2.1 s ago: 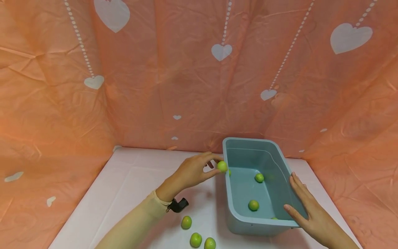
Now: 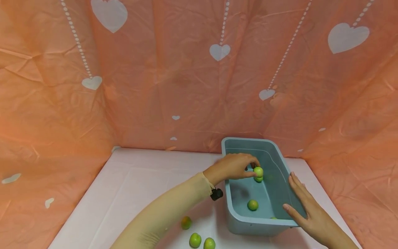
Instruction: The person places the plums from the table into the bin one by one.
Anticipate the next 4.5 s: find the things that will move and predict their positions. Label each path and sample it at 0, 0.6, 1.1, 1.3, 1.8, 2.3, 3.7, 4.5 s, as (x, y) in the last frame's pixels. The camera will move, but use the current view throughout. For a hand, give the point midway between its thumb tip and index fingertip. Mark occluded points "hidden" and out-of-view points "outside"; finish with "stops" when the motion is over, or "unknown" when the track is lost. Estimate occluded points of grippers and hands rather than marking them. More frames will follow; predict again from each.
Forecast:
green plum: (258, 172) (260, 175) (260, 183) (259, 184) (254, 188) hidden hidden (230, 179)
left hand: (256, 173) (258, 176) (257, 183) (256, 184) (251, 189) (251, 190) (249, 174) (215, 175)

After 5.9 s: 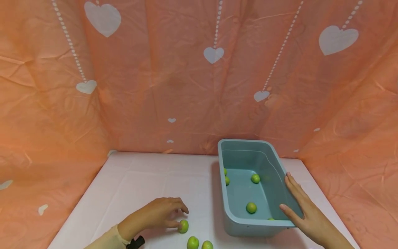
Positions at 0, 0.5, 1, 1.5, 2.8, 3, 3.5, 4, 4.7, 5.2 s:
green plum: (183, 226) (185, 225) (184, 223) (186, 210) (201, 182) (204, 179) (214, 173) (226, 170) (243, 172) (249, 173)
left hand: (183, 221) (181, 227) (181, 225) (183, 211) (197, 184) (201, 181) (211, 176) (223, 172) (240, 174) (246, 176)

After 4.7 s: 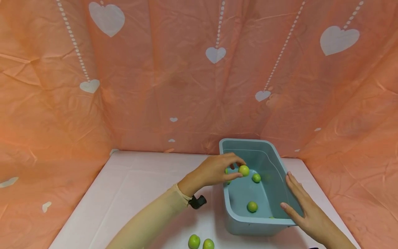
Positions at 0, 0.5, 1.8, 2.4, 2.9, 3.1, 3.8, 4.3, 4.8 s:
green plum: (244, 171) (250, 172) (257, 179) (258, 188) (254, 192) (254, 193) hidden hidden (233, 179)
left hand: (241, 173) (247, 175) (255, 181) (256, 190) (252, 193) (252, 194) (256, 186) (247, 177) (233, 178)

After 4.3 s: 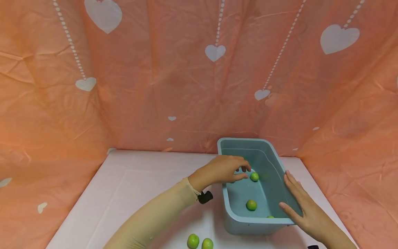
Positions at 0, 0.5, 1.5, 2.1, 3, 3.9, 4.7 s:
green plum: (193, 241) (193, 241) (193, 241) (193, 241) (194, 240) (195, 222) (204, 189)
left hand: (247, 177) (232, 177) (205, 204) (193, 228) (192, 241) (194, 224) (202, 192)

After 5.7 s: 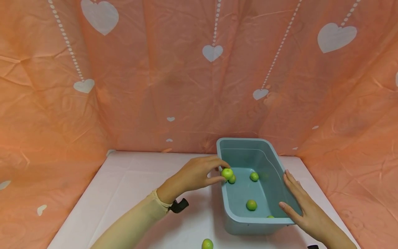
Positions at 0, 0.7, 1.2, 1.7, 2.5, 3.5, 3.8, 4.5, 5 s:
green plum: (228, 174) (239, 173) (243, 172) (253, 176) (256, 183) (254, 193) (252, 193) hidden hidden
left hand: (224, 176) (237, 176) (241, 175) (250, 178) (254, 185) (252, 195) (249, 196) (253, 192) (257, 191)

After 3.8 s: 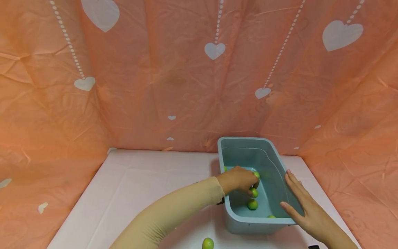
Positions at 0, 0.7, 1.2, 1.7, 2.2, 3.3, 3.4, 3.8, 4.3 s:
left hand: (251, 195) (254, 192) (258, 191) (245, 185) (229, 183) (206, 209) (206, 214) (206, 234) (206, 241)

